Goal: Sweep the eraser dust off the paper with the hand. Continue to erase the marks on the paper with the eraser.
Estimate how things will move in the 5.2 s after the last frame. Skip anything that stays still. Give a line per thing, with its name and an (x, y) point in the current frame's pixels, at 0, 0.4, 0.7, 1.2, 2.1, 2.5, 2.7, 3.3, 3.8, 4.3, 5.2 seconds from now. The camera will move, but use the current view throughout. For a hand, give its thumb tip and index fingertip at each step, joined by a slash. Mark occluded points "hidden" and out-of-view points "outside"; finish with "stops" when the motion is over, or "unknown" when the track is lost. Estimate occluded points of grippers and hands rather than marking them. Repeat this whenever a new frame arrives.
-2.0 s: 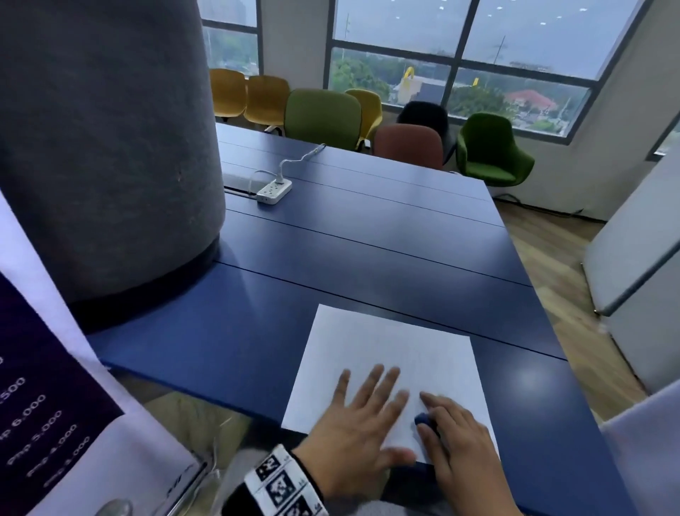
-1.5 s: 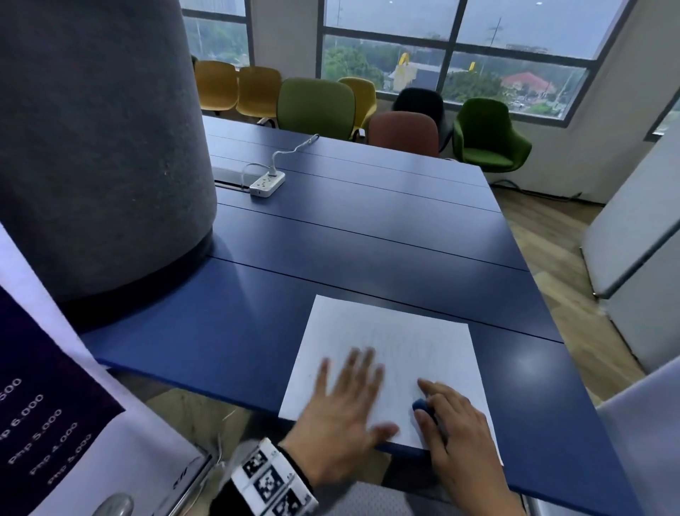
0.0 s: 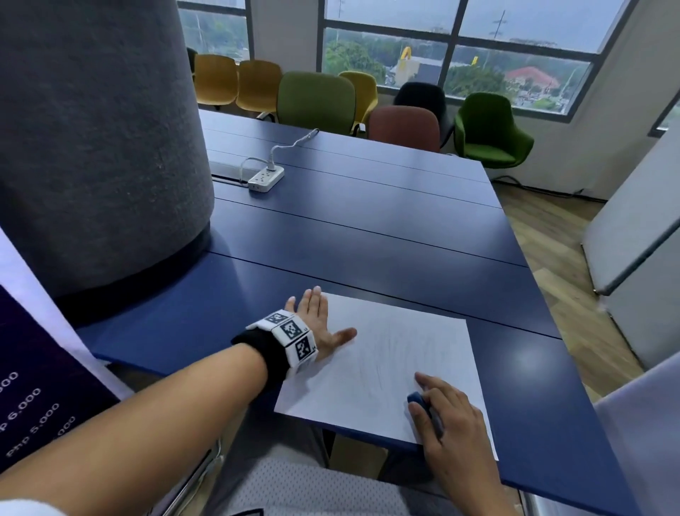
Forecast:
blue eraser: (420, 402) (423, 401) (422, 401) (422, 401) (370, 309) (366, 319) (369, 308) (369, 306) (367, 327) (370, 315) (366, 342)
left hand: (352, 332)/(323, 293) (351, 337)/(330, 299) (377, 371)/(376, 328) (340, 387)/(340, 319) (333, 397)/(341, 315) (333, 396)/(340, 313) (334, 396)/(342, 310) (332, 396)/(342, 311) stops
right hand: (416, 409)/(408, 379) (414, 406)/(409, 384) (412, 404)/(409, 386) (408, 403)/(410, 406) (363, 315)/(376, 314) (363, 327)/(376, 323) (367, 315)/(378, 311) (365, 312)/(376, 309) (368, 334)/(375, 328) (370, 319)/(380, 320) (363, 343)/(381, 349)

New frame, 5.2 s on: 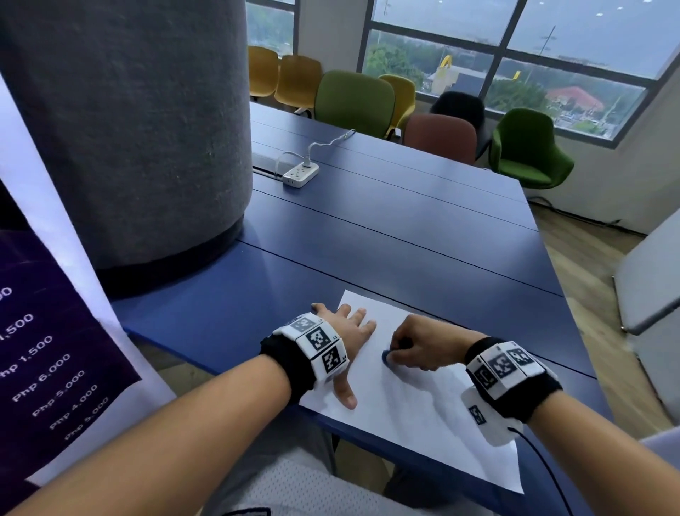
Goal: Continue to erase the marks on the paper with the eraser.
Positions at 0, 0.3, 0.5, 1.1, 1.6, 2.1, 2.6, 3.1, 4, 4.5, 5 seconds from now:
blue eraser: (391, 354) (390, 370) (384, 357) (380, 361) (379, 371) (392, 384) (391, 352) (395, 403) (402, 381) (400, 352) (411, 330)
right hand: (388, 355)/(406, 363) (388, 368)/(407, 377) (380, 359)/(395, 367) (376, 367)/(392, 370) (377, 375)/(393, 381) (390, 386)/(407, 391) (389, 353)/(403, 362) (393, 405)/(408, 409) (400, 382)/(413, 391) (398, 352)/(410, 360) (411, 328)/(412, 340)

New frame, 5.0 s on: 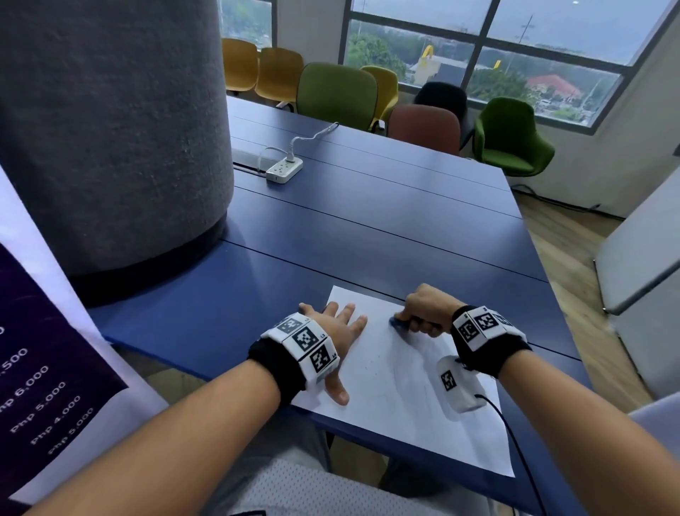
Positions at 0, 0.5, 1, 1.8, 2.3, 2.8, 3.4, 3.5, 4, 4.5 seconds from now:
blue eraser: (401, 322) (395, 340) (396, 336) (400, 328) (390, 362) (399, 332) (405, 322) (403, 325) (402, 329) (401, 363)
right hand: (400, 321)/(402, 333) (395, 338)/(401, 348) (396, 333)/(397, 346) (400, 324)/(400, 336) (387, 357)/(393, 368) (397, 326)/(400, 340) (401, 318)/(406, 331) (403, 322)/(406, 336) (399, 326)/(410, 342) (394, 357)/(405, 369)

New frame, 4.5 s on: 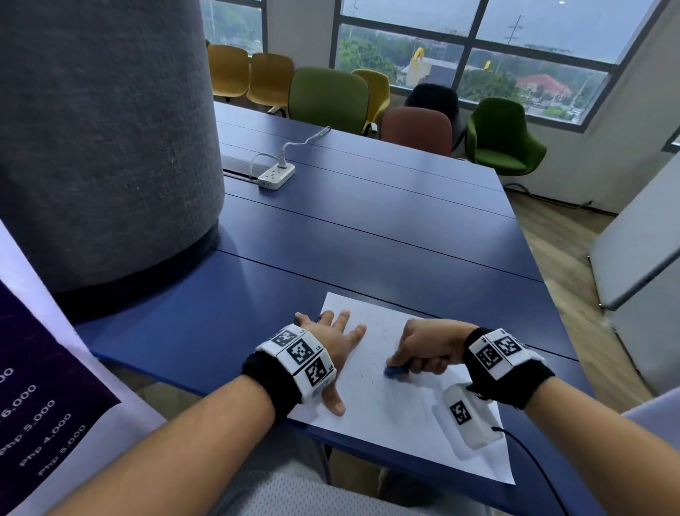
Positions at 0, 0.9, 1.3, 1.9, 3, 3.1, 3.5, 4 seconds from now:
blue eraser: (397, 370) (394, 343) (395, 339) (400, 327) (395, 356) (398, 376) (402, 394) (393, 373)
left hand: (332, 411)/(362, 320) (332, 412)/(362, 321) (332, 411)/(363, 321) (333, 412)/(364, 322) (336, 408)/(373, 322) (335, 409)/(371, 322) (360, 363)/(361, 317) (357, 361)/(352, 319)
right hand: (390, 364)/(401, 377) (392, 338)/(397, 352) (388, 344)/(400, 345) (398, 329)/(408, 330) (396, 360)/(396, 357) (398, 380)/(399, 376) (402, 398)/(407, 394) (389, 376)/(389, 369)

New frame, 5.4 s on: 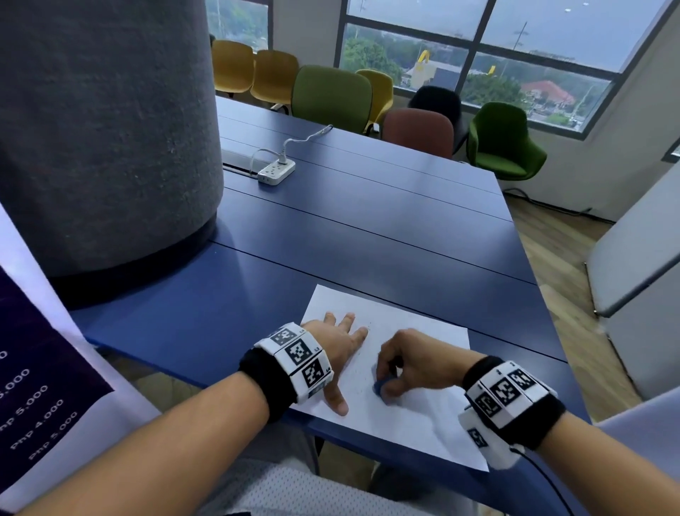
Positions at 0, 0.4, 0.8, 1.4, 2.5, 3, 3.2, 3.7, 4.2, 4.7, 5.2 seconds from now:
blue eraser: (381, 384) (382, 341) (385, 333) (389, 333) (392, 340) (391, 376) (389, 370) (388, 375) (364, 377) (371, 398) (409, 373)
right hand: (383, 395)/(384, 387) (380, 349)/(388, 346) (384, 340)/(392, 337) (386, 338)/(395, 337) (389, 348)/(397, 345) (394, 388)/(399, 377) (389, 382)/(396, 373) (390, 387)/(393, 379) (365, 386)/(366, 379) (372, 404)/(370, 395) (402, 374)/(408, 373)

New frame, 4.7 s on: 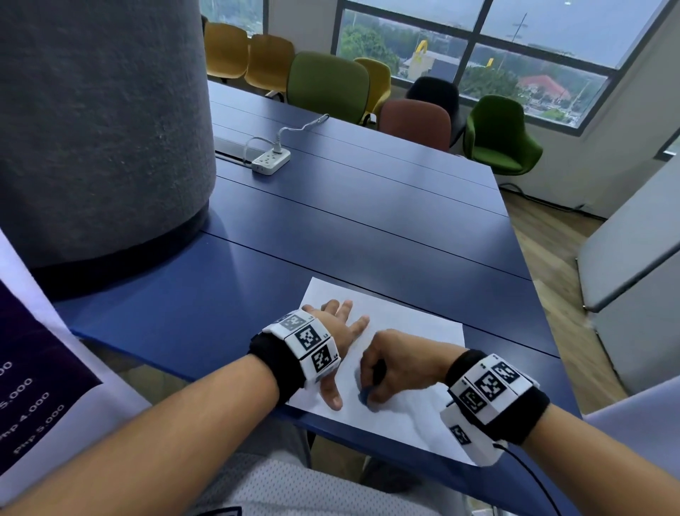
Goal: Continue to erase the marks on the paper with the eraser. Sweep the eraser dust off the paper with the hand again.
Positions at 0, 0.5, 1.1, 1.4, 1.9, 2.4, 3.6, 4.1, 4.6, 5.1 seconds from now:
blue eraser: (367, 394) (405, 368) (439, 410) stops
left hand: (331, 406)/(366, 311) (332, 405)/(366, 314) (422, 396)/(413, 377) (389, 374)/(374, 330) (397, 397)/(383, 349) (418, 376)/(402, 327) (384, 355)/(367, 309) (349, 341)/(318, 303) (351, 367)/(311, 319) (342, 375)/(338, 322)
right hand: (367, 400)/(365, 391) (398, 369)/(403, 369) (420, 421)/(426, 404) (421, 418)/(431, 401) (420, 418)/(430, 415) (419, 419)/(429, 419) (421, 416)/(431, 417) stops

